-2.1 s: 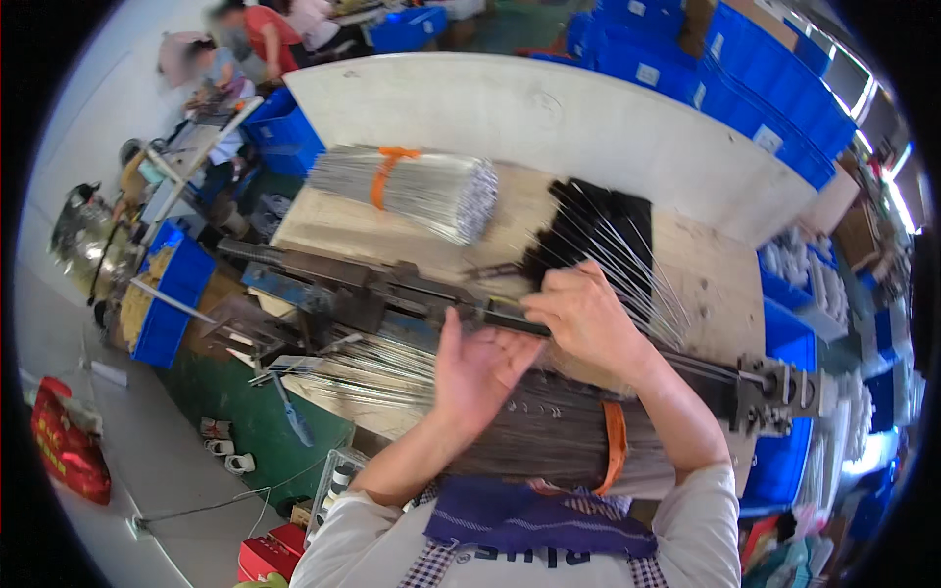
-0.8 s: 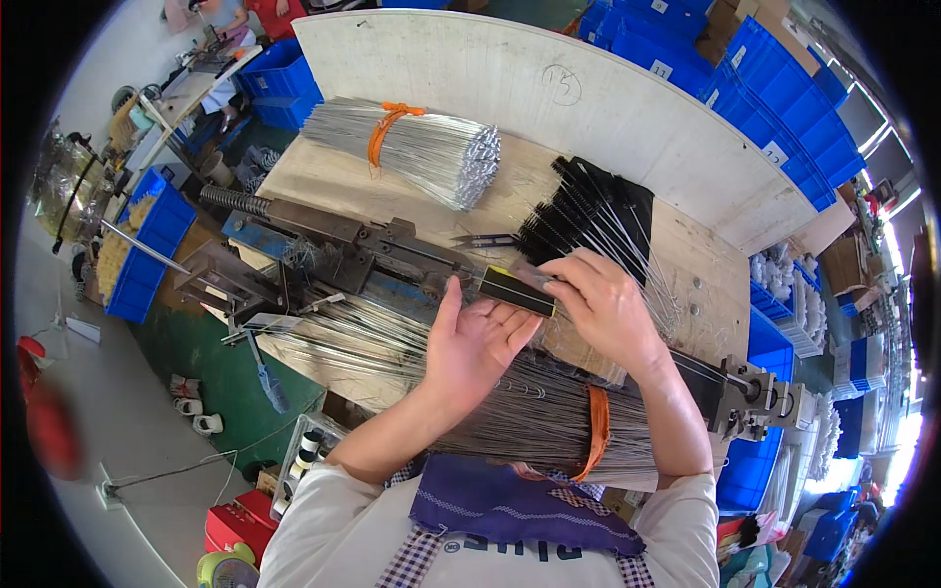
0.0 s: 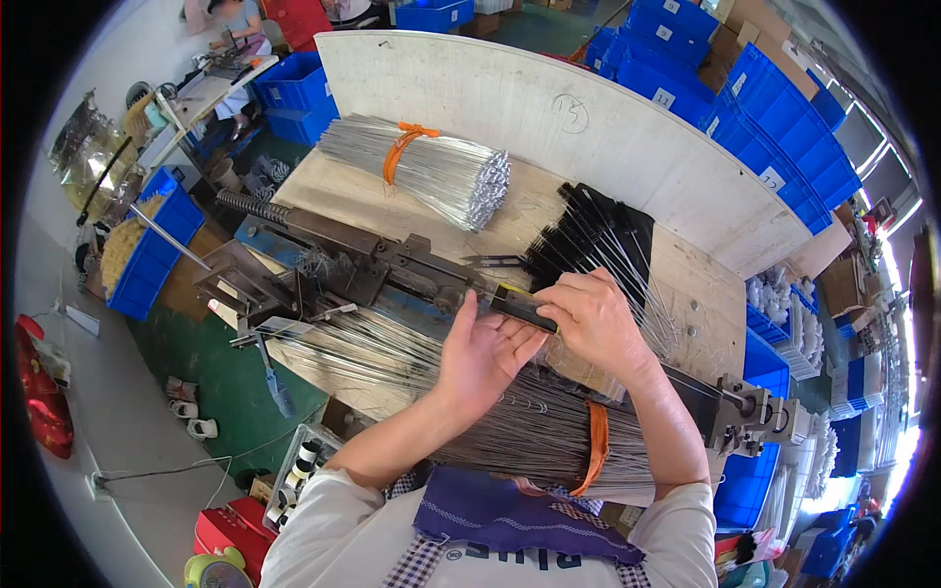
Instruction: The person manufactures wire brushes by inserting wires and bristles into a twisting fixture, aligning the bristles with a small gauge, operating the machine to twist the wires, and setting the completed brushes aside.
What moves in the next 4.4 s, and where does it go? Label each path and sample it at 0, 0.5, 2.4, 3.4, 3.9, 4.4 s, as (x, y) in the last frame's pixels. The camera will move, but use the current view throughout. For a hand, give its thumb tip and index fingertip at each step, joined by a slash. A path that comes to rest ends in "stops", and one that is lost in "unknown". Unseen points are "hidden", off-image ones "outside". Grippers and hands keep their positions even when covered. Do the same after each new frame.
yellow bristle tray: (525, 304) (527, 302) (545, 347) stops
small flat metal gauge: (522, 300) (546, 281) hidden hidden (787, 415) (522, 382)
U-shaped brush wire: hidden hidden hidden (701, 434) (673, 413) (565, 291)
bunch of black bristles: (522, 312) (525, 306) (550, 323) hidden hidden hidden
left hand: (467, 288)/(533, 302) (468, 288)/(530, 299) (547, 378)/(561, 367) (504, 447)/(484, 363) (550, 481)/(594, 443) (484, 399)/(511, 372)
right hand: (545, 311)/(544, 303) (569, 293)/(567, 280) (549, 421)/(545, 412) (786, 483)/(791, 457) (765, 372)/(758, 367) (501, 386)/(490, 373)

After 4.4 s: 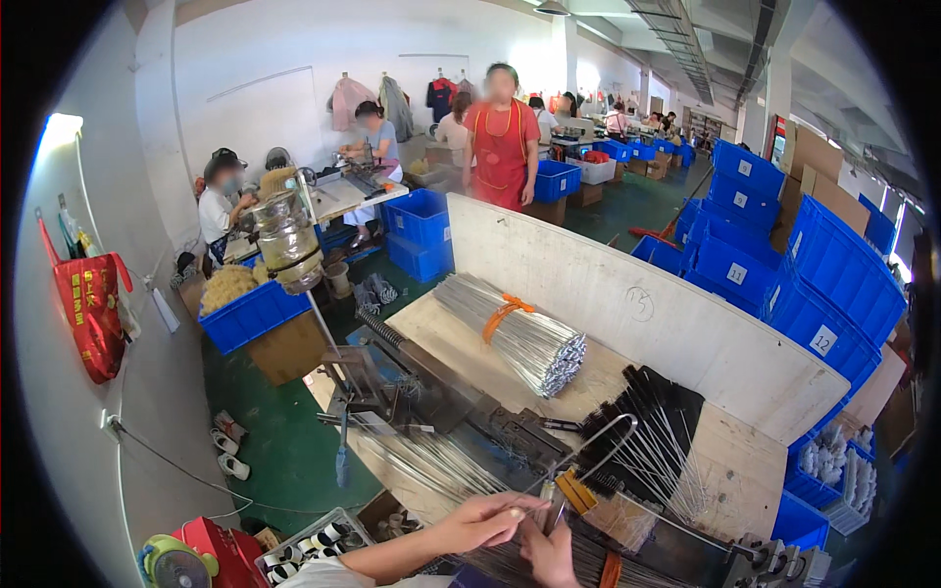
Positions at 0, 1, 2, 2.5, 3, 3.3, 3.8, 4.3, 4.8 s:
yellow bristle tray: (575, 491) (575, 491) (575, 491) (575, 491) (575, 491) (572, 496) (566, 504) (562, 511) (659, 456)
small flat metal gauge: (553, 517) (672, 527) hidden hidden hidden hidden (550, 475) (617, 472) (685, 463)
U-shaped brush wire: (600, 447) (559, 477) (685, 565) (672, 537) (651, 494) (655, 483) (660, 494) stops
cream-handled clamp lever: (545, 494) (518, 465) (485, 469) (480, 456) (472, 438) (485, 437) (508, 483) stops
left hand: (517, 513)/(544, 501) (510, 488)/(499, 480) (656, 560)/(636, 554) (569, 468)/(577, 460) (465, 416)/(477, 443) (465, 408)/(506, 434) (506, 491)/(501, 501) (413, 425)/(421, 438) (662, 531)/(644, 550)
right hand: (534, 516)/(528, 506) (668, 530)/(682, 525) (741, 487)/(741, 481) (611, 484)/(607, 468) (547, 449)/(555, 443) (551, 450)/(552, 448) (566, 474)/(563, 462) (580, 519)/(587, 508) (672, 458)/(678, 459)

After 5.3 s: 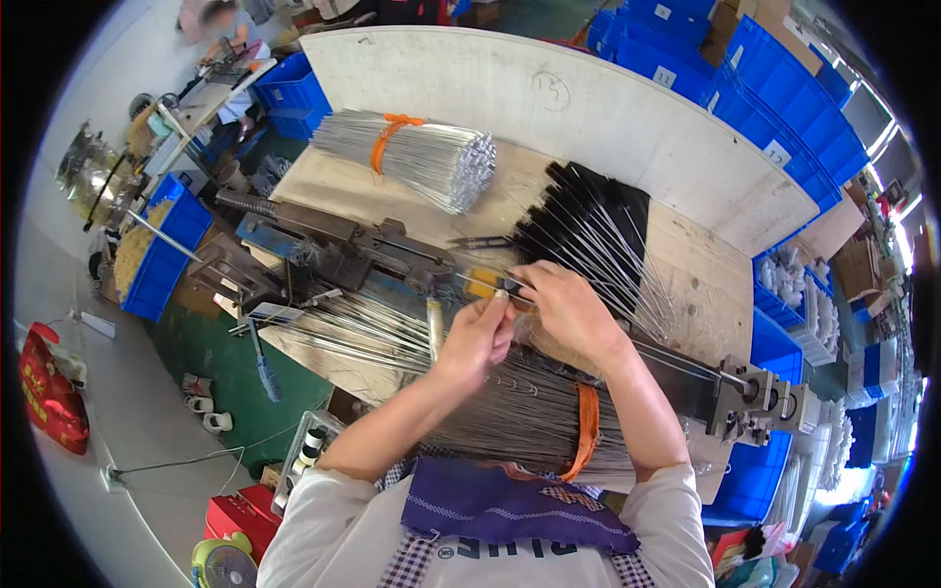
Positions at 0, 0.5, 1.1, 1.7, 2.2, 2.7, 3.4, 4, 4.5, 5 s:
yellow bristle tray: (490, 284) (535, 305) (540, 314) (496, 284) stops
small flat metal gauge: hidden hidden (512, 286) (507, 283) (496, 281) (521, 297) (553, 318) (544, 335) (523, 271) (527, 344)
bunch of black bristles: (507, 287) (517, 301) (510, 303) (492, 289) (492, 293) (479, 290) (500, 285) (493, 286) (494, 286) (483, 283)
left hand: (501, 291)/(509, 317) (492, 286)/(558, 302) (460, 281)/(542, 303) (445, 269)/(511, 281) (438, 277)/(508, 284) (436, 275)/(506, 289) (434, 271)/(494, 291) (438, 270)/(501, 279) (441, 272)/(511, 279) (442, 280)/(483, 293)
right hand: (530, 293)/(519, 271) (555, 289)/(548, 281) (536, 295)/(535, 288) (533, 299)/(529, 286) (519, 293)/(517, 280) (512, 307)/(502, 291) (532, 308)/(524, 315) (560, 354)/(556, 327) (538, 303)/(543, 260) (524, 332)/(516, 274)

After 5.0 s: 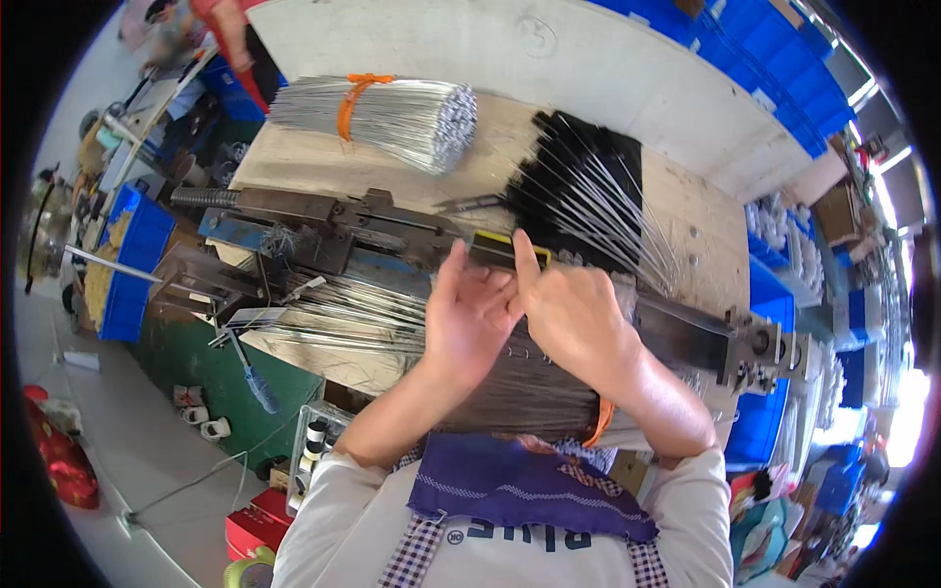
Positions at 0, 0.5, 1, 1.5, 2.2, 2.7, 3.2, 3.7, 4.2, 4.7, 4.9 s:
yellow bristle tray: (509, 248) (536, 283) (547, 290) stops
small flat metal gauge: (547, 312) (548, 365) (515, 369) hidden hidden (413, 345) (660, 300) (631, 313) (617, 312) (602, 310) (596, 309)
U-shaped brush wire: hidden hidden hidden (601, 351) (590, 257) (82, 328) (497, 345) (539, 338) (404, 395) (706, 327) (662, 303)
bunch of black bristles: (500, 253) (556, 272) (556, 272) (556, 272) (556, 272) (556, 272) hidden hidden hidden hidden hidden
cream-handled clamp lever: (506, 331) (506, 331) (506, 331) (506, 331) (506, 331) (506, 331) (438, 287) (442, 328) stops
blue-handled cutter lever: (260, 390) (260, 390) (245, 367) (231, 346) (254, 393) stops
left hand: (449, 253)/(499, 264) (523, 290)/(536, 288) (276, 367)/(234, 339) (274, 372)/(238, 356) (500, 370)/(530, 339) (243, 382)/(287, 385) (443, 318)/(430, 316) (509, 354)/(498, 365) (412, 383)/(404, 388) (629, 323)/(604, 323) (587, 285)/(582, 277)
right hand: (543, 300)/(528, 237) (570, 373)/(559, 350) (540, 362)/(540, 357) (708, 356)/(697, 358) (515, 348)/(499, 343) (443, 328)/(404, 290) (654, 300)/(663, 282) (653, 316)/(640, 292) (688, 260)/(681, 230) (749, 311)/(749, 311) (625, 303)/(622, 288)

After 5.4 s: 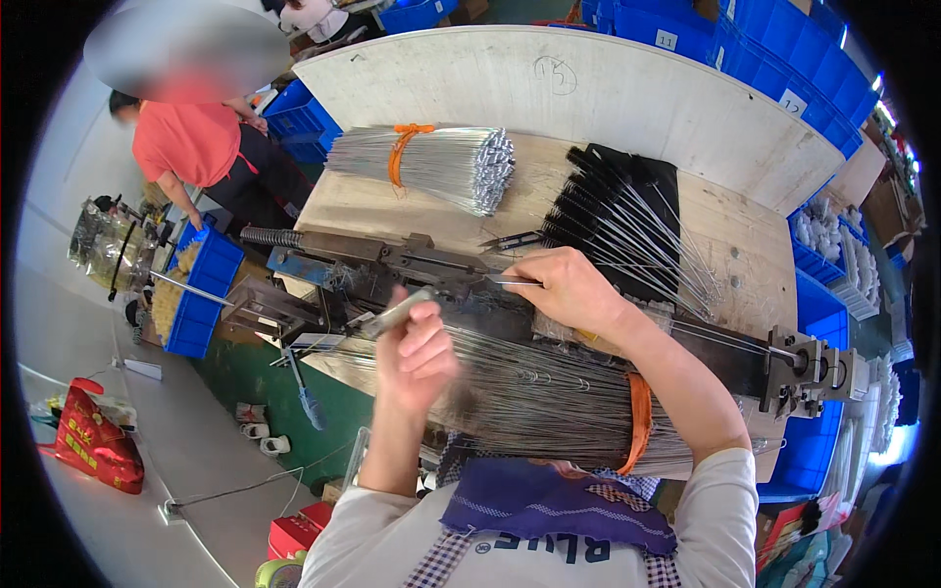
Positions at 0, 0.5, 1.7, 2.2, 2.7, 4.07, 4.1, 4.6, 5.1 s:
yellow bristle tray: (591, 338) (591, 338) (662, 300) (548, 292) (577, 296) (530, 284) stops
small flat metal gauge: (584, 358) (552, 379) (679, 279) hidden hidden (540, 282) (541, 281) (528, 278) (522, 276)
U-shaped brush wire: (632, 309) (659, 322) stops
bunch of black bristles: hidden hidden (624, 310) (551, 288) (562, 297) (531, 289) stops
cream-handled clamp lever: (397, 312) (467, 346) stops
left hand: (402, 291)/(426, 301) (393, 334)/(416, 344) (628, 312)/(625, 340) (547, 296)/(557, 322) (521, 285)/(596, 288) (472, 278)/(544, 279) (472, 279)/(545, 280) (471, 276)/(544, 280) (463, 280)/(538, 277)
right hand: (510, 290)/(514, 282) (549, 363)/(545, 344) (654, 289)/(654, 277) (576, 299)/(561, 275) (605, 273)/(600, 260) (570, 287)/(564, 279) (571, 288)/(565, 280) (559, 286)/(549, 277) (545, 282)/(541, 271)

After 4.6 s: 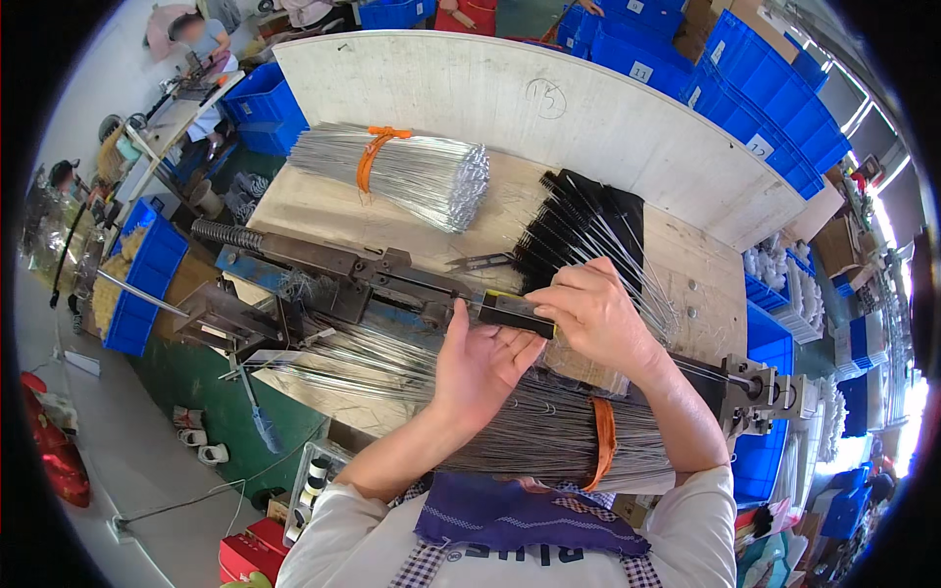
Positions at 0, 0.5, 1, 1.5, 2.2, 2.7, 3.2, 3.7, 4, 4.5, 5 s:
yellow bristle tray: (518, 312) (516, 313) (508, 305) (514, 310) (520, 310) (511, 308) (538, 337) (562, 348) stops
small flat metal gauge: (516, 306) (508, 303) (507, 304) (506, 305) (549, 275) (553, 339) (555, 384) (556, 416) hidden hidden hidden
bunch of black bristles: (516, 319) (514, 320) (498, 317) (512, 317) (517, 313) (503, 309) (540, 320) hidden hidden hidden hidden
blue-handled cutter lever: (266, 429) (266, 429) (266, 429) (266, 429) (266, 429) (266, 429) (266, 429) (245, 377) (237, 414) (249, 477) (249, 477)
left hand: (456, 299)/(529, 307) (449, 303)/(522, 305) (450, 301)/(523, 307) (448, 296)/(521, 303) (453, 298)/(523, 304) (466, 298)/(523, 317) (554, 370)/(551, 361) (318, 400)/(277, 368) (247, 433)/(210, 414) (554, 521)/(546, 408) (473, 454)/(505, 439)
right hand: (547, 316)/(539, 306) (532, 310)/(528, 299) (530, 326)/(526, 316) (536, 312)/(531, 304) (563, 300)/(561, 283) (552, 349)/(550, 320) (571, 423)/(567, 402) (565, 421)/(563, 405) (600, 404)/(603, 391) (772, 476)/(782, 453) (518, 392)/(512, 375)

